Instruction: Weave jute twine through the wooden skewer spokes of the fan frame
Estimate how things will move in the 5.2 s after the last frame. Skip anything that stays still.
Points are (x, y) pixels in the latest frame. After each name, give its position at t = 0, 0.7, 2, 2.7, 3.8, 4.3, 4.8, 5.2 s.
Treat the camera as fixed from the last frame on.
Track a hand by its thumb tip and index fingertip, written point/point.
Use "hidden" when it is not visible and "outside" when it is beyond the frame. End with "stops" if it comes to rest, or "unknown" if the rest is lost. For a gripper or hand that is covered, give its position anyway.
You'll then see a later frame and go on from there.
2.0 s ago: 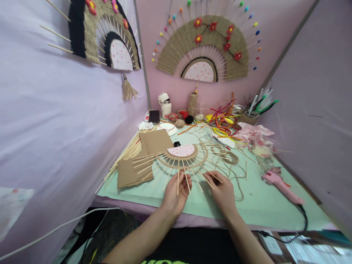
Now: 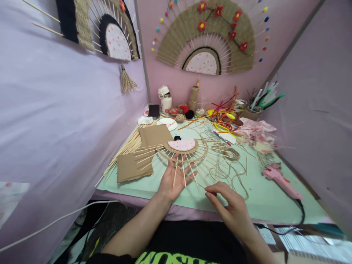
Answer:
fan frame with wooden skewer spokes: (181, 153) (181, 154) (186, 145) (187, 122) (191, 125) (192, 125) (189, 123) (176, 116)
loose jute twine: (225, 161) (225, 163) hidden (235, 155) stops
left hand: (171, 158)/(178, 153) (187, 171)/(179, 152) (191, 178)/(182, 154) (177, 146)/(176, 127) (172, 140)/(179, 130) (183, 130)/(189, 127) (180, 128)/(184, 123) (167, 124)/(171, 117)
right hand: (210, 195)/(207, 193) (203, 197)/(201, 197) unknown

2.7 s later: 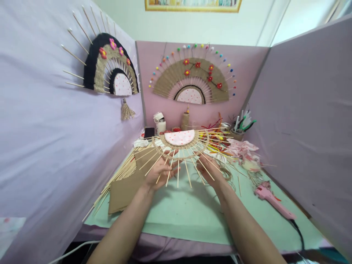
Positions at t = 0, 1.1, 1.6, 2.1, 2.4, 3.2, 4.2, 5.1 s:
fan frame with wooden skewer spokes: (180, 146) (185, 149) (185, 149) (183, 146) (170, 141) (169, 134) (189, 164) (195, 162)
loose jute twine: (224, 174) (224, 174) (224, 174) (224, 174) (221, 176) (214, 186) (224, 185) (205, 188)
left hand: (173, 169)/(171, 151) (167, 163)/(174, 153) (178, 153)/(183, 150) (174, 152)/(179, 147) (163, 149)/(166, 142) (156, 140)/(161, 132) (169, 158)/(179, 155) (173, 148)/(174, 146)
right hand: (200, 156)/(194, 154) (196, 155)/(197, 159) (195, 156)/(194, 156) (194, 161)/(189, 162) (186, 172)/(182, 167) (221, 149)/(220, 151) (202, 155)/(195, 155) (202, 156)/(200, 154)

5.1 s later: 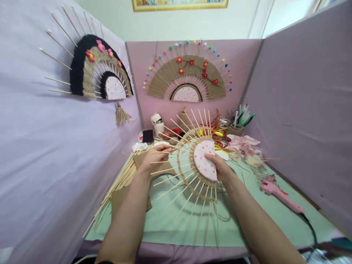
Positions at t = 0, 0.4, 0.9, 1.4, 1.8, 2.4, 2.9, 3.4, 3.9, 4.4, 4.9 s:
fan frame with wooden skewer spokes: (197, 163) (196, 163) (198, 161) (204, 159) (207, 158) (208, 155) (208, 155) (200, 158) (202, 155) stops
left hand: (173, 150)/(174, 148) (176, 151)/(178, 148) (177, 150)/(179, 148) (172, 150)/(173, 151) (168, 149)/(169, 147) (169, 147)/(164, 147) (168, 149)/(167, 149) (189, 163)/(188, 163) (188, 161)/(188, 159) (180, 158)/(184, 151) (179, 156)/(182, 152)
right hand: (204, 155)/(201, 153) (202, 156)/(200, 153) (205, 154)/(203, 152) (211, 152)/(208, 149) (213, 152)/(211, 150) (215, 150)/(214, 147) (216, 149)/(213, 146) (207, 152)/(203, 151) (210, 150)/(208, 147) stops

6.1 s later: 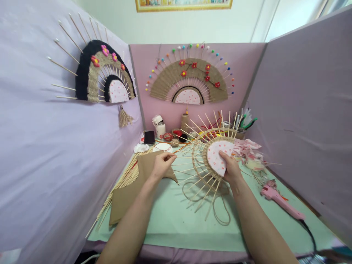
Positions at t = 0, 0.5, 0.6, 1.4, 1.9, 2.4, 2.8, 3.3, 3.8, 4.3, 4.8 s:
fan frame with wooden skewer spokes: (212, 154) (216, 154) (217, 153) (209, 154) (206, 155) (205, 154) (206, 155) (212, 152) (218, 149) (219, 149) (209, 151)
loose jute twine: (209, 194) (210, 194) (210, 193) (212, 195) (213, 193) (211, 193) (214, 193) (214, 194) (213, 193) (212, 195) (217, 196)
left hand: (176, 156)/(176, 157) (178, 158)/(180, 157) (177, 157)/(179, 156) (191, 165)/(192, 161) (187, 159)/(187, 156) (185, 160)/(185, 157) (184, 160)/(184, 160) (182, 163)/(184, 161) (179, 159)/(179, 159) (181, 161)/(183, 160) (193, 171)/(195, 169)
right hand: (218, 152)/(218, 150) (222, 152)/(221, 149) (223, 151)/(222, 148) (216, 152)/(214, 149) (213, 153)/(212, 150) (212, 153)/(212, 151) (214, 154)/(213, 151) (219, 152)/(218, 150) (224, 151)/(224, 148) (225, 151)/(224, 148) (216, 153)/(214, 150)

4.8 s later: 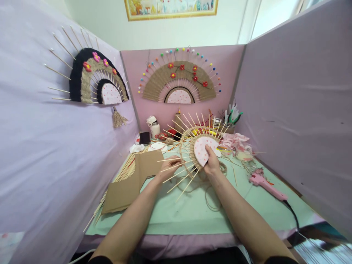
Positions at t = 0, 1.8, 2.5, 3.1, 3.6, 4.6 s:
fan frame with wooden skewer spokes: (199, 145) (189, 147) (195, 144) (204, 142) (208, 140) (211, 138)
right hand: (205, 146)/(204, 143) (190, 160)/(189, 158) (196, 155)/(197, 153) (205, 151)/(207, 150) (208, 150)/(212, 150) (212, 148)/(214, 145)

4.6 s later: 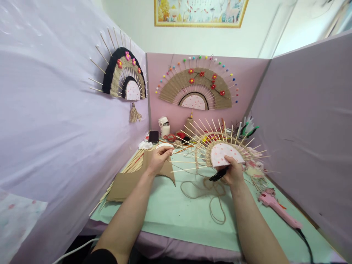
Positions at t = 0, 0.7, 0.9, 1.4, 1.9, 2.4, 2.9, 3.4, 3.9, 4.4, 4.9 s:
fan frame with wooden skewer spokes: (224, 147) (218, 147) (219, 147) (218, 148) (216, 147) (217, 148) (224, 146) (229, 145) (231, 144) (232, 144) (226, 144)
left hand: (172, 150)/(174, 149) (185, 166)/(190, 158) (184, 160)/(188, 155) (181, 157)/(186, 154) (184, 160)/(185, 155) (187, 161)/(187, 161) (182, 157)/(184, 156) (176, 153)/(178, 157) (178, 155)/(178, 153) (176, 153)/(178, 151) (190, 165)/(192, 165)
right hand: (224, 156)/(226, 154) (218, 158)/(219, 155) (218, 158)/(219, 155) (217, 158)/(219, 156) (216, 158)/(217, 155) (217, 158)/(218, 156) (223, 157)/(224, 155) (227, 156)/(229, 155) (227, 156)/(232, 158) (229, 155)/(231, 153) (223, 155)/(225, 151)

